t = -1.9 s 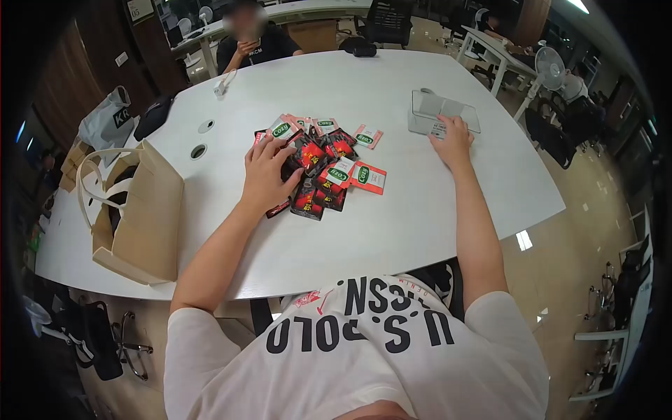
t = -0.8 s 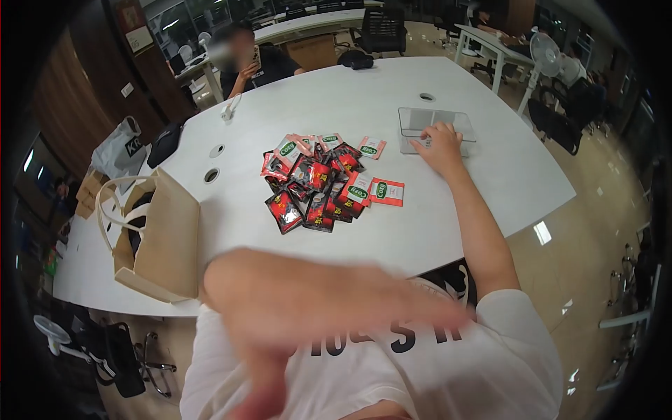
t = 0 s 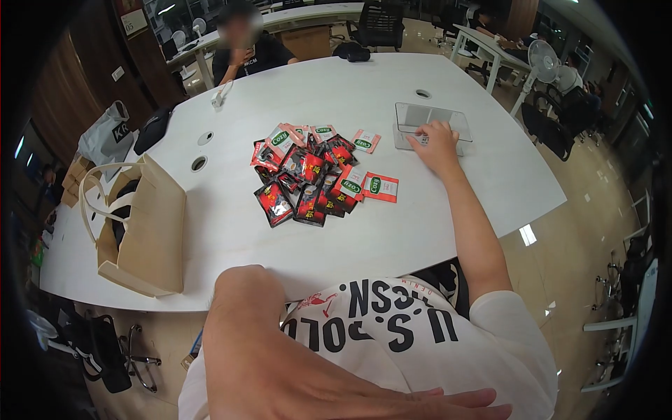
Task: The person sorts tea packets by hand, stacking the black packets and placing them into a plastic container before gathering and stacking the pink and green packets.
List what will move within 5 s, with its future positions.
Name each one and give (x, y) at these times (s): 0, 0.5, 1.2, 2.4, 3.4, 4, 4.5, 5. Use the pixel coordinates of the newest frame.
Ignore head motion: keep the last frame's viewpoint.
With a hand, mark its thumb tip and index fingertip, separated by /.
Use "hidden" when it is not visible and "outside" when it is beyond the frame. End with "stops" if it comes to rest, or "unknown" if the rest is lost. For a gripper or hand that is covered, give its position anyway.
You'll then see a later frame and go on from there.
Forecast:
clear plastic container: (432, 128) (431, 127) (430, 126) (408, 138) stops
stack of black and red packets: hidden hidden hidden hidden hidden (286, 139) (284, 117) (326, 83)
black and red packet: (306, 166) (306, 166) (306, 166) (317, 166) (259, 134) (246, 144) (272, 111) hidden
left hand: outside (399, 419)/(439, 386) (395, 393)/(365, 374) (306, 184)/(321, 158) (258, 144)/(253, 132) (241, 138)/(240, 129) (270, 108)/(276, 104) (306, 158)/(296, 134)
right hand: (411, 140)/(419, 136) (410, 140)/(419, 137) (410, 140)/(418, 136) (382, 153)/(385, 147) (344, 168)/(343, 160) (290, 159)/(295, 136) (282, 132)/(290, 116) (321, 92)/(323, 83)

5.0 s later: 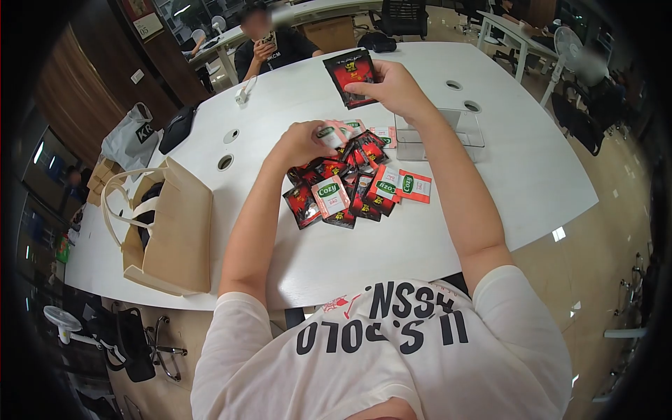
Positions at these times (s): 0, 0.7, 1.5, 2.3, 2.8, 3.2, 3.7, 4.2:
stack of black and red packets: (352, 79) (366, 71) (362, 82) (346, 92) (351, 86) (368, 68) (350, 90) (336, 102)
black and red packet: hidden (309, 141) (331, 135) (310, 89) (329, 80) hidden hidden hidden
black and red packet: hidden hidden hidden hidden (326, 149) (336, 147) (306, 97) (315, 100)
left hand: (335, 157)/(324, 131) (310, 160)/(304, 136) (320, 139)/(320, 125) (302, 87)/(299, 78) (312, 122)/(313, 109) (333, 153)/(330, 132) (304, 88)/(306, 90) (312, 92)/(321, 93)
right hand: (347, 89)/(349, 79) (358, 79)/(362, 68) (356, 94)/(357, 83) (335, 100)/(333, 82) (344, 91)/(338, 85) (361, 71)/(355, 66) (341, 95)/(337, 88) (330, 102)/(324, 100)

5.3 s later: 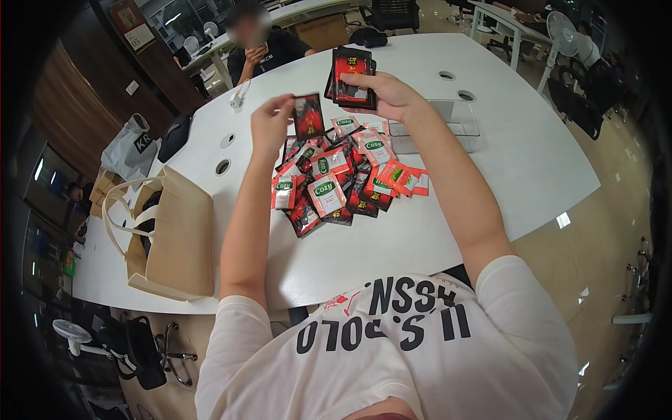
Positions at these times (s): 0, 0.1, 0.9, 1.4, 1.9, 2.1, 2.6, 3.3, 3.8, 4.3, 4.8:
stack of black and red packets: (352, 79) (350, 80) (335, 81) (341, 80) (304, 101) (314, 98) (316, 103) (331, 89) (362, 65) (345, 78) (320, 116)
black and red packet: (308, 117) (301, 99) (309, 76) hidden hidden hidden hidden hidden hidden hidden hidden
black and red packet: hidden hidden hidden hidden hidden hidden hidden hidden (311, 146) (296, 138) (292, 128)
left hand: (291, 101)/(293, 97) (277, 92)/(274, 86) (313, 105)/(311, 93) (306, 87)/(286, 72) (275, 98)/(304, 88) (283, 98)/(310, 89) (295, 99)/(314, 91) (289, 85)/(315, 86) (304, 165)/(300, 155) (286, 121)/(285, 121) (293, 100)/(292, 99)
right hand: (344, 77)/(339, 80) (342, 77)/(337, 82) (334, 69)/(325, 71) (331, 72)/(330, 71) (293, 115)/(316, 82) (296, 110)/(323, 82) (291, 117)/(312, 91) (309, 89)/(316, 78) (354, 50)/(348, 51) (328, 75)/(327, 65) (304, 118)/(298, 110)

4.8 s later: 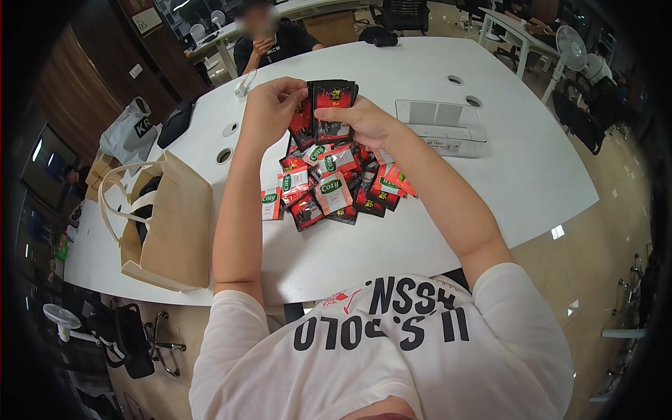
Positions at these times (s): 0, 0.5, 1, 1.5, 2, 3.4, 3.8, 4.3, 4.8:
stack of black and red packets: (333, 109) (318, 123) (354, 89) (325, 116) (326, 118) (328, 123) (352, 98) (356, 95) (337, 101)
black and red packet: hidden hidden (294, 161) (298, 130) (299, 129) hidden hidden hidden hidden
black and red packet: hidden hidden hidden (298, 154) (298, 154) (298, 154) (298, 154) (295, 157) (280, 68)
left hand: (305, 91)/(304, 90) (288, 71)/(304, 80) (292, 165)/(283, 161) (296, 116)/(299, 111) (295, 109)/(296, 108) (303, 100)/(298, 111) (303, 157)/(299, 128) (288, 150)/(286, 143) (278, 81)/(273, 79)
right hand: (316, 110)/(310, 102) (308, 112)/(302, 118) (351, 77)/(343, 79) (315, 135)/(315, 118) (312, 131)/(310, 116) (319, 117)/(316, 124) (345, 91)/(337, 99) (348, 89)/(342, 95) (328, 97)/(327, 99)

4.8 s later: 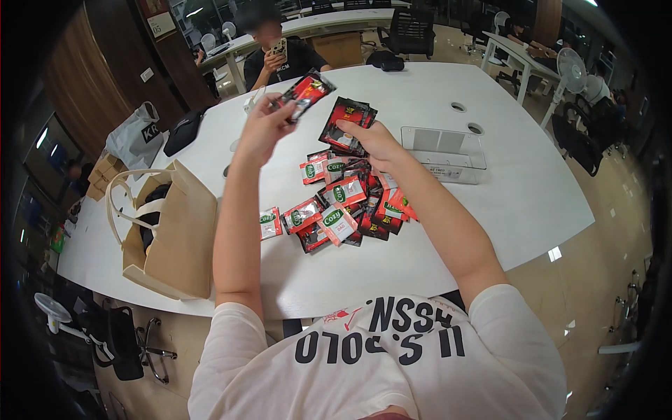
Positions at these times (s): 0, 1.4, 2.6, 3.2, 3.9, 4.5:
stack of black and red packets: (348, 126) (475, 222) (489, 133) (472, 145) stops
left hand: (292, 103)/(288, 100) (475, 234)/(467, 194) (485, 165)/(480, 116) (469, 162)/(459, 138) (462, 170)/(454, 154) (457, 171)/(445, 153)
right hand: (339, 122)/(337, 123) (463, 245)/(479, 202) (477, 159)/(481, 115) (472, 168)/(469, 133) (477, 159)/(477, 128) (476, 159)/(475, 125)

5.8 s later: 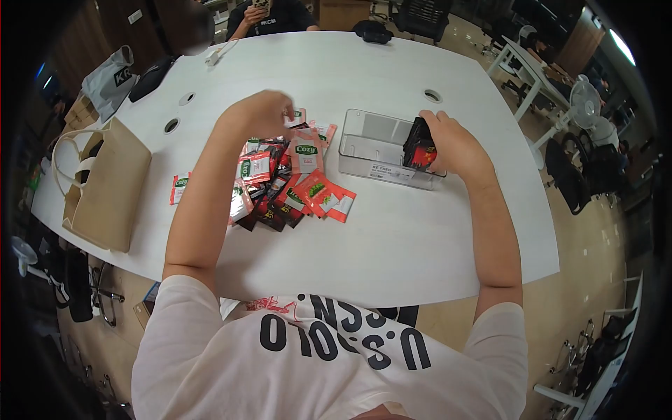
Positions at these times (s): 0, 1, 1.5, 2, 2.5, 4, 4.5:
black and red packet: hidden (258, 137) (233, 77) (381, 116) (391, 118) (406, 140) (407, 131)
left hand: (290, 135)/(287, 119) (264, 134)/(265, 128) (214, 68)/(221, 64) (358, 116)/(362, 119) (397, 132)/(402, 122) (402, 169)/(403, 148) (416, 157)/(396, 143)
right hand: (437, 168)/(426, 119) (434, 171)/(423, 122) (435, 171)/(422, 119) (435, 172)/(424, 120) (434, 172)/(425, 123) (429, 158)/(416, 110) (437, 150)/(426, 121)

